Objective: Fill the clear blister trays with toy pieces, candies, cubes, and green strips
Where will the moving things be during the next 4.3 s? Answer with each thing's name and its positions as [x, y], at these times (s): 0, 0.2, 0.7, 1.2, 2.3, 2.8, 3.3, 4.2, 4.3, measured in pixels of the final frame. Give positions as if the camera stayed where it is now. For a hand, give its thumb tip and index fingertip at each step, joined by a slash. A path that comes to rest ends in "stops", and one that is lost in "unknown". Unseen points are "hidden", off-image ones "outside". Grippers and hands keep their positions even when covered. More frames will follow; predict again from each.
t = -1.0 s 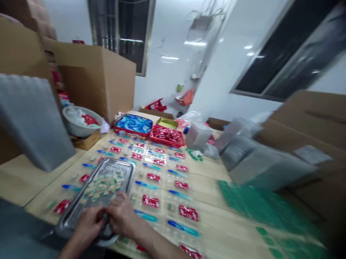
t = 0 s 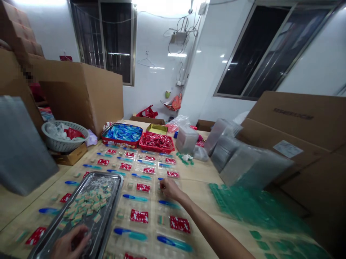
left hand: [91, 235]/[89, 232] [90, 235]/[88, 232] [88, 232]/[88, 232] [66, 230]/[72, 227] [67, 228]/[78, 223] [72, 222]/[78, 224] [73, 231]/[77, 233] [78, 238]/[85, 231] [79, 237]/[87, 231]
right hand: [165, 190]/[161, 191] [163, 191]/[161, 193] [163, 190]/[161, 194] [119, 198]/[116, 199] [97, 208]/[95, 208] [99, 204]/[95, 208] [94, 214]/[89, 218] [97, 228]/[88, 229] [97, 229]/[88, 230]

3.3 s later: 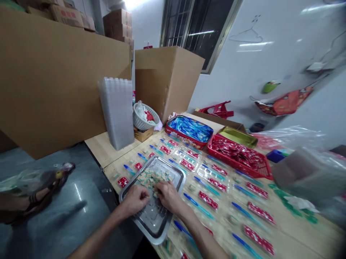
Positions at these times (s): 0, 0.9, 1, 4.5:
left hand: [146, 198]/[148, 202] [148, 205]/[152, 203] [149, 206]/[153, 204] [144, 192]/[148, 189]
right hand: [160, 194]/[157, 195] [162, 209]/[155, 204] [162, 210]/[155, 205] unknown

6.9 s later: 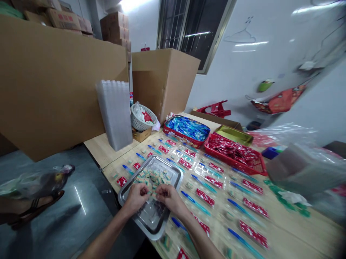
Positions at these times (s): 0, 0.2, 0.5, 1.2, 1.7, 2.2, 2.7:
left hand: [149, 195]/[149, 195] [150, 198]/[150, 195] [148, 200]/[149, 199] [145, 204]/[150, 202] [146, 205]/[150, 204] stops
right hand: [157, 197]/[156, 196] [155, 197]/[156, 196] [157, 194]/[154, 194] [159, 194]/[153, 191] [160, 207]/[152, 203] [158, 206]/[154, 202] [158, 208]/[155, 202]

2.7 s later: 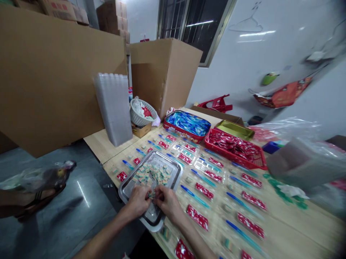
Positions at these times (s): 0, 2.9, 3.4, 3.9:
small beige-green cubes: [152, 194] [201, 162] [202, 165] hidden
right hand: [158, 201]/[155, 196] [202, 164]/[200, 163] [206, 165]/[202, 165] [204, 165]/[201, 167]

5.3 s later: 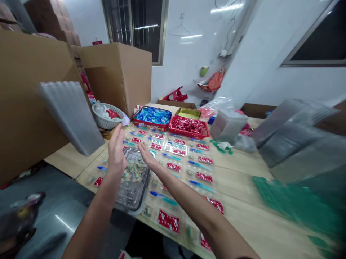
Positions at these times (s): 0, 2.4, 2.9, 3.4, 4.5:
metal tray of small cubes: [131, 178] [190, 121] [196, 123] stops
right hand: [135, 142]/[134, 142] [201, 130]/[205, 133] [208, 131]/[208, 132] [206, 144]/[210, 145] [281, 237]/[286, 224]

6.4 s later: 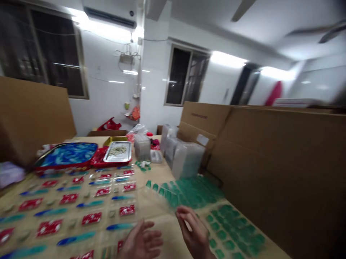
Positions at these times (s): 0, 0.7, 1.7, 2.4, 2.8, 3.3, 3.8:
clear strip of green pieces: [165, 194] [123, 213] [124, 229] stops
clear strip of green pieces: hidden hidden hidden [184, 194] [185, 186] [103, 243] outside
left hand: [149, 220]/[157, 228] [119, 218]/[115, 212] [111, 235]/[113, 224] unknown
right hand: [179, 215]/[178, 219] [132, 208]/[131, 202] [139, 230]/[140, 215] [195, 201]/[190, 198] [192, 198]/[188, 192] outside [135, 252]/[136, 241]

